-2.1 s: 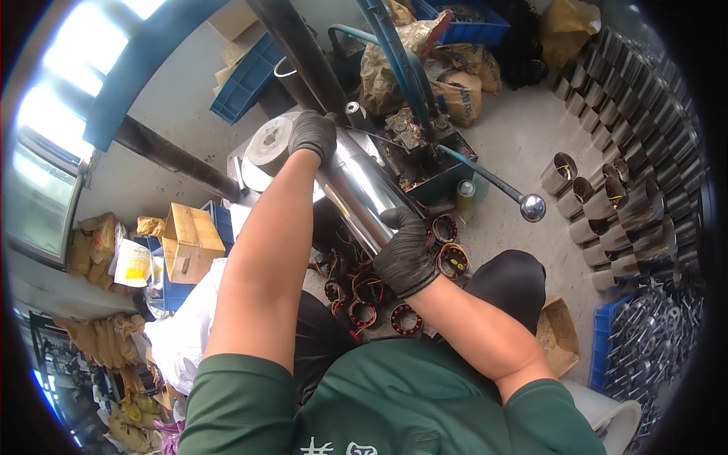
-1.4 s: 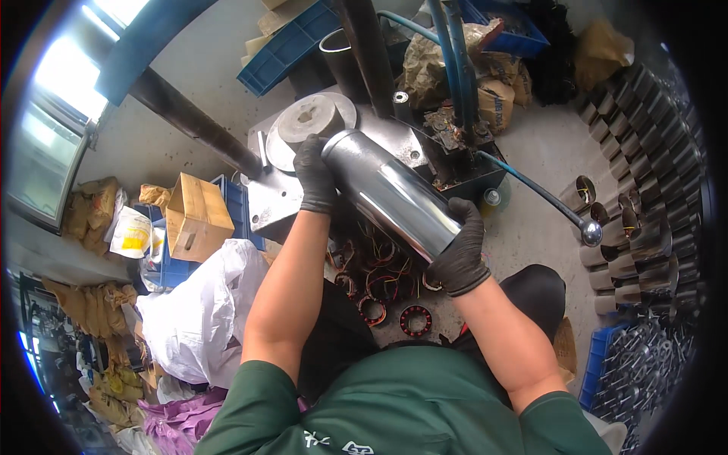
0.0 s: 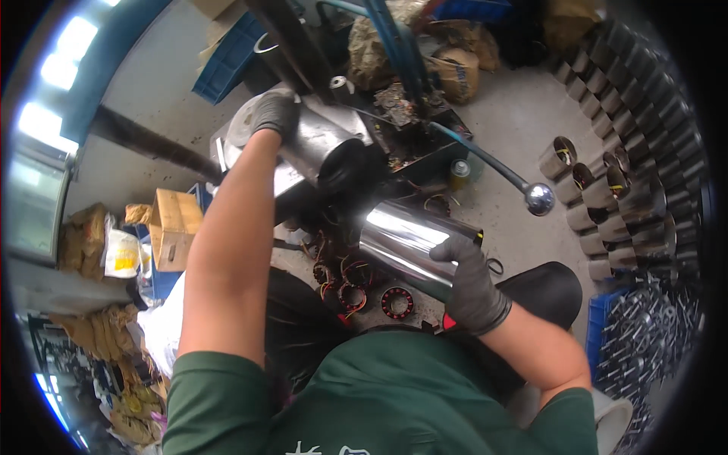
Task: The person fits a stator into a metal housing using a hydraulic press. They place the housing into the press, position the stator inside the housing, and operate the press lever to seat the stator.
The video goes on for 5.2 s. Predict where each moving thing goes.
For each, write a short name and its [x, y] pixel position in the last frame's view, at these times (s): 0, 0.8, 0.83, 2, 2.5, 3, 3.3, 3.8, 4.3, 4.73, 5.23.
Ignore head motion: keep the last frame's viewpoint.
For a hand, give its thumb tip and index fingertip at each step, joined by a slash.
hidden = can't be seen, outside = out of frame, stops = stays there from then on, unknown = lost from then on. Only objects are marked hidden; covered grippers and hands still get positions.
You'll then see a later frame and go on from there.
shiny steel housing with fitted stator: [417, 246] [527, 249] [528, 252] [579, 163] [574, 143] [582, 155] [582, 155] hidden hidden hidden hidden
dark steel cylindrical press sleeve: [321, 150] [297, 157] [299, 158] [305, 163] [291, 174] [327, 142] [329, 138] [282, 118] [261, 86] [232, 103] [225, 103]
left hand: [294, 95]/[290, 99] [279, 100]/[271, 104] [279, 99]/[272, 103] [275, 103]/[271, 112] [260, 123]/[254, 126] [282, 111]/[268, 104] [313, 148]/[315, 142] [294, 130]/[300, 129] [275, 116]/[286, 109] [256, 125]/[268, 123] [326, 353]/[340, 338]
right hand: [437, 258]/[418, 250] [503, 255]/[505, 259] [503, 257]/[505, 261] [567, 172]/[562, 163] [558, 151]/[558, 139] [401, 228]/[390, 187] [332, 187]/[345, 150] [289, 141]/[277, 136] [266, 88]/[260, 87] [221, 99]/[227, 87] unknown

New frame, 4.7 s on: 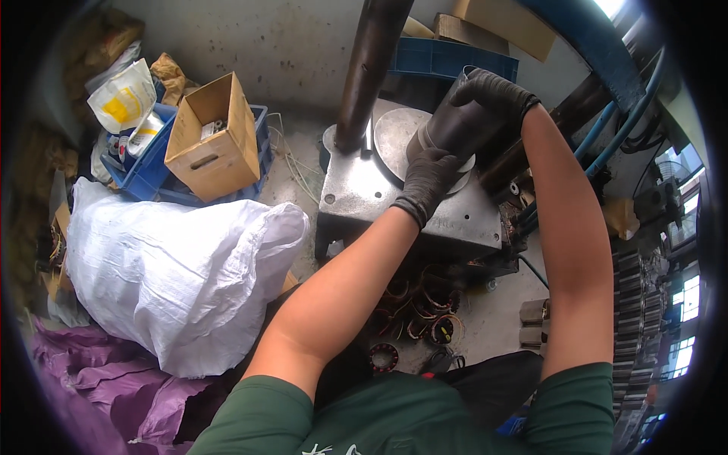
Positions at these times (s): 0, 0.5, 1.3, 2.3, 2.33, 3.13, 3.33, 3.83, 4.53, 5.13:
stator ring with red windings: [383, 358] [383, 358] [380, 358] [470, 281] [477, 276] [522, 249] [518, 247] [516, 246] [517, 242] [516, 238]
left hand: [459, 158]/[458, 163] [475, 405]/[471, 395] [482, 357]/[470, 345] [459, 249]/[454, 226] [457, 252]/[455, 226] [498, 256]/[499, 223] [499, 249]/[500, 223] [498, 245]/[504, 222] [495, 236]/[496, 212] [496, 234]/[499, 205]

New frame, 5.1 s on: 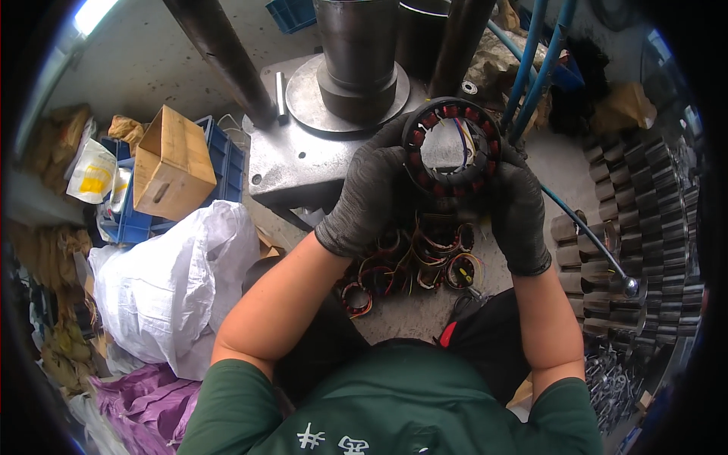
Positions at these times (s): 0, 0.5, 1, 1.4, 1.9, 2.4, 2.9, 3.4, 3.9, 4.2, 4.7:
stator ring with red windings: [450, 147] [449, 143] [447, 141] [469, 164] [483, 181] [499, 193] [489, 179] outside outside outside outside
left hand: [416, 151]/[428, 112] [406, 145]/[419, 113] [429, 171]/[410, 118] [478, 247]/[479, 175] [469, 224]/[469, 156] [476, 225]/[499, 180] [440, 200]/[453, 171] outside [365, 4]/outside outside [381, 0]/outside
right hand: [505, 164]/[484, 138] [497, 163]/[481, 134] [496, 165]/[497, 129] [516, 167]/[459, 153] [541, 175]/[473, 151] [559, 187]/[488, 157] [545, 154]/[470, 134] [481, 180]/[466, 170] [481, 184]/[465, 174] [482, 190]/[466, 180] [480, 209]/[460, 195]

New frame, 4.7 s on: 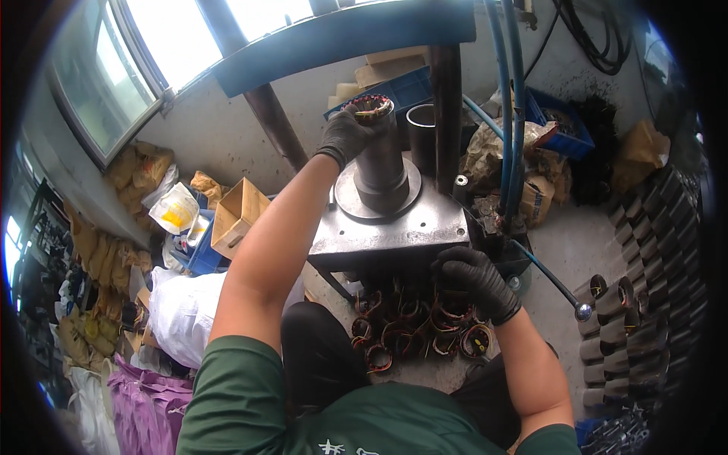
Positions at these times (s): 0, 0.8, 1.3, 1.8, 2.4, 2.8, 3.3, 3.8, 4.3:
shiny steel housing tube: hidden hidden [288, 398] [259, 302] [298, 130] [329, 96] [354, 84] stops
blue press lever with chrome knob: [549, 276] [549, 276] [549, 276] [549, 276] [534, 220] [540, 223] [547, 228] [536, 239] [531, 274]
left hand: [384, 125]/[367, 110] [309, 387]/[306, 384] [319, 409]/[310, 405] [285, 313]/[276, 308] [271, 155]/[267, 153] [300, 103]/[294, 106] [337, 66]/[328, 71] [339, 69]/[325, 67] [385, 203]/[365, 182]
right hand: [445, 267]/[435, 260] [486, 289]/[476, 286] [509, 312]/[498, 304] unknown

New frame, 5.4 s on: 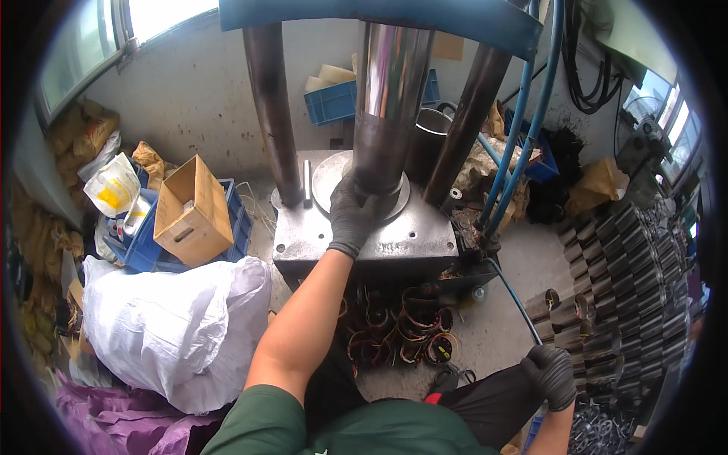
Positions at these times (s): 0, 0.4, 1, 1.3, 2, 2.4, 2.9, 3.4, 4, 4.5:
dark steel cylindrical press sleeve: [381, 150] [381, 150] [381, 149] [384, 148] [378, 151] [380, 155] [380, 157] [379, 161] stops
blue press lever with chrome knob: [518, 304] [517, 301] [537, 253] [522, 298] [517, 301] [516, 294] [515, 301] [515, 302] [514, 292] [514, 292]
left hand: [375, 194]/[360, 167] [377, 197]/[359, 167] [389, 195]/[373, 168] [393, 192]/[381, 171] [385, 196]/[368, 165] stops
right hand: [525, 361]/[531, 362] [529, 360]/[532, 356] [591, 210]/[588, 194] [535, 362]/[529, 349] [531, 362]/[530, 357] [537, 351]/[534, 340] [525, 368]/[528, 362] [528, 367]/[526, 362] [539, 352]/[533, 338] [541, 349]/[534, 338]

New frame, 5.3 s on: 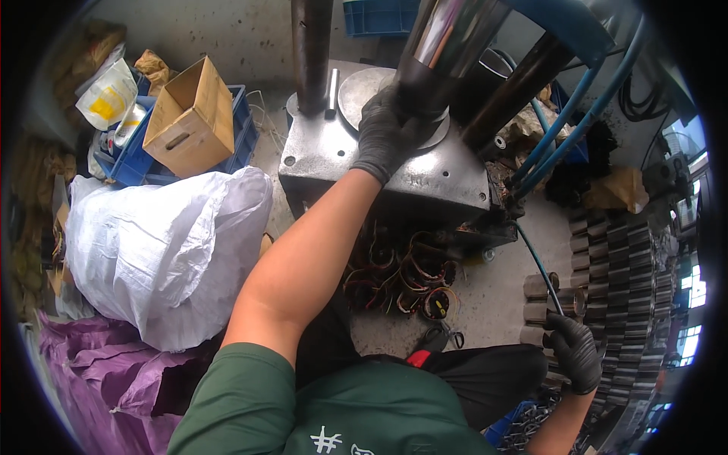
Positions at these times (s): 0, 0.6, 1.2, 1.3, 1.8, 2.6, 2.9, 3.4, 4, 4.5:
dark steel cylindrical press sleeve: [425, 88] [426, 88] [425, 88] [421, 89] [423, 89] [424, 88] [427, 92] [447, 93] stops
blue press lever with chrome knob: [539, 267] [540, 271] [540, 272] [537, 264] [539, 270] [541, 267] [557, 266] [591, 219] [577, 219] [580, 220]
left hand: [423, 121]/[411, 81] [422, 122]/[408, 83] [423, 121]/[408, 82] [420, 121]/[405, 82] [422, 122]/[408, 83] [427, 119]/[409, 87] [434, 120]/[411, 98] [468, 334]/[461, 318] [422, 227]/[425, 212] [396, 175]/[404, 157]
right hand: [552, 334]/[550, 320] [553, 335]/[546, 324] [551, 337]/[544, 326] [556, 331]/[550, 317] [553, 336]/[546, 324] [558, 332]/[550, 321] [604, 289]/[603, 273] [639, 169]/[640, 157] [624, 159]/[624, 156] [627, 176]/[626, 164]

